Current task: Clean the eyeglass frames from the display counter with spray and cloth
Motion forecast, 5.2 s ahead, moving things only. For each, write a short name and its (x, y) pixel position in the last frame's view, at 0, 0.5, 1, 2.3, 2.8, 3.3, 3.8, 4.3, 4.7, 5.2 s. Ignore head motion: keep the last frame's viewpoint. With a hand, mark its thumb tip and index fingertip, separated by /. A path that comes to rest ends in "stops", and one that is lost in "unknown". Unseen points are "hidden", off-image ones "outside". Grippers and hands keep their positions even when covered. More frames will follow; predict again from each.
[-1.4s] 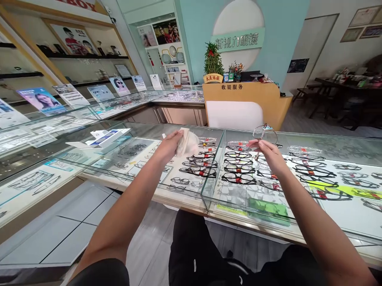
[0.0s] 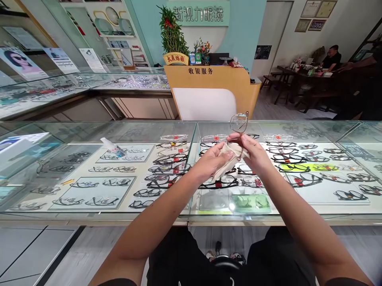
beige cleaning cloth: (229, 159) (228, 159) (228, 160) (229, 158) (228, 159) (231, 158) (230, 157) (225, 158) (216, 145) (217, 150)
translucent brown eyeglasses: (238, 133) (239, 133) (239, 134) (238, 136) (233, 137) (237, 136) (237, 137) (238, 136) (233, 137) (227, 144)
left hand: (237, 153)/(237, 144) (237, 151)/(235, 157) (230, 144)/(232, 155) (237, 150)/(235, 154) (238, 149)/(234, 146) (233, 148)/(235, 153) (240, 153)/(236, 146) (228, 140)/(230, 151) (208, 127)/(213, 141) (221, 137)/(219, 149)
right hand: (240, 136)/(229, 137) (242, 137)/(233, 137) (239, 138)/(228, 138) (237, 140)/(225, 140) (235, 141)/(220, 142) (238, 139)/(227, 141) (236, 141)/(223, 142) (238, 140)/(227, 140) (239, 142)/(227, 148) (231, 149)/(225, 161)

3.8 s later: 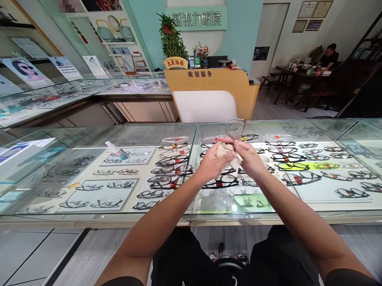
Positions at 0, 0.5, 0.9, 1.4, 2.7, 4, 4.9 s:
beige cleaning cloth: (229, 156) (223, 157) (215, 145) (217, 149) stops
translucent brown eyeglasses: (235, 137) (236, 136) (231, 138) (226, 144) (221, 147) stops
left hand: (238, 152)/(234, 145) (226, 140)/(229, 151) (207, 128)/(212, 142) (219, 138)/(218, 149) (215, 135)/(215, 147) (228, 144)/(222, 145) (224, 141)/(219, 147)
right hand: (234, 141)/(222, 142) (236, 140)/(225, 140) (237, 142)/(226, 148) (230, 149)/(224, 161) (224, 154)/(216, 166) stops

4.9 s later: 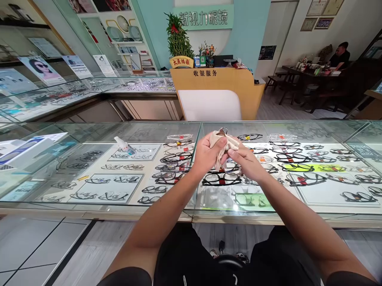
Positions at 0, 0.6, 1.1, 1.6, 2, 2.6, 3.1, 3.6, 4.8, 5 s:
beige cleaning cloth: (222, 145) (218, 143) (200, 136) (140, 169) (130, 172) stops
translucent brown eyeglasses: (226, 145) (238, 133) (247, 129) (246, 132) (239, 142) (268, 102) (247, 66) (251, 73) (252, 69) (252, 70)
left hand: (228, 137)/(224, 144) (211, 126)/(215, 132) (188, 118)/(193, 127) (146, 157)/(132, 157) (211, 154)/(200, 122) (253, 124)/(251, 52) (234, 90)/(198, 38) (239, 94)/(207, 45) (228, 93)/(214, 46) (230, 93)/(216, 47)
right hand: (229, 151)/(220, 165) (244, 135)/(234, 146) (253, 128)/(242, 139) (252, 132)/(243, 145) (247, 138)/(239, 157) (292, 82)/(266, 125) (267, 101)/(298, 35) (269, 99)/(292, 45) (271, 92)/(298, 41) (271, 92)/(295, 44)

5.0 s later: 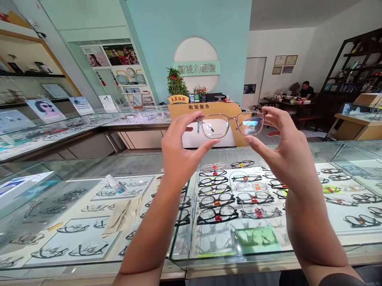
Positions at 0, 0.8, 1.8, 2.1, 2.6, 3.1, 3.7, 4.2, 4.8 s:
translucent brown eyeglasses: (232, 125) (233, 125) (221, 117) (226, 120) (230, 126) (232, 129) (233, 126) (227, 124) (227, 126)
left hand: (218, 140)/(204, 113) (223, 141)/(205, 111) (206, 132)/(193, 111) (213, 134)/(197, 117) (225, 138)/(202, 123) (230, 146)/(207, 122) (224, 144)/(207, 116) (216, 138)/(200, 114) (222, 140)/(197, 117)
right hand: (249, 139)/(258, 109) (250, 139)/(255, 109) (251, 142)/(252, 113) (248, 139)/(253, 114) (245, 136)/(252, 118) (241, 139)/(249, 124) (246, 138)/(256, 117) (242, 137)/(255, 113) (242, 137)/(250, 112)

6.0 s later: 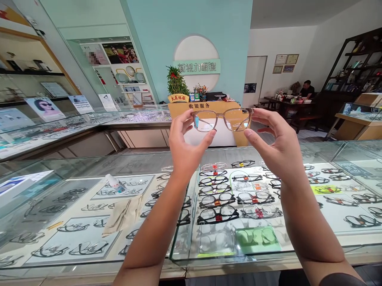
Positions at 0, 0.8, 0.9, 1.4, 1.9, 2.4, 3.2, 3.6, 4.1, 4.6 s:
translucent brown eyeglasses: (221, 120) (224, 125) (224, 125) (227, 128) (230, 129) (232, 138) (233, 141) (237, 142) (237, 130) (225, 132)
left hand: (213, 132)/(195, 111) (220, 145)/(194, 111) (220, 145)/(196, 111) (220, 144)/(200, 112) (222, 142)/(204, 113) (228, 149)/(223, 122) (229, 155)/(220, 125) (235, 157)/(221, 130) (227, 137)/(220, 134) (227, 137)/(225, 139)
right hand: (247, 132)/(248, 112) (260, 119)/(257, 117) (260, 117)/(257, 118) (265, 119)/(259, 119) (264, 119)/(260, 120) (236, 139)/(236, 142) (237, 142)/(235, 151) (240, 141)/(238, 150) (238, 131)/(237, 137) (227, 147)/(222, 141)

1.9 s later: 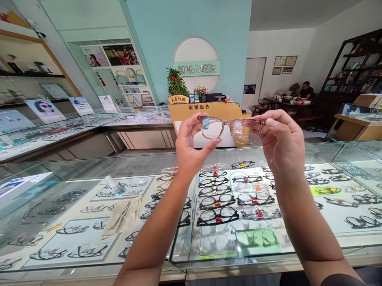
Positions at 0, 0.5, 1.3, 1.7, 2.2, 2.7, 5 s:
translucent brown eyeglasses: (230, 130) (231, 139) (233, 142) (236, 143) (236, 131) (225, 133) hidden
left hand: (222, 143)/(203, 115) (228, 151)/(222, 124) (229, 157)/(220, 127) (234, 158)/(221, 132) (227, 139)/(220, 136) (227, 138)/(225, 140) unknown
right hand: (263, 121)/(259, 121) (235, 141)/(235, 144) (237, 144)/(234, 152) (240, 143)/(238, 151) (238, 132)/(237, 139) (226, 148)/(222, 142) (281, 124)/(298, 144)

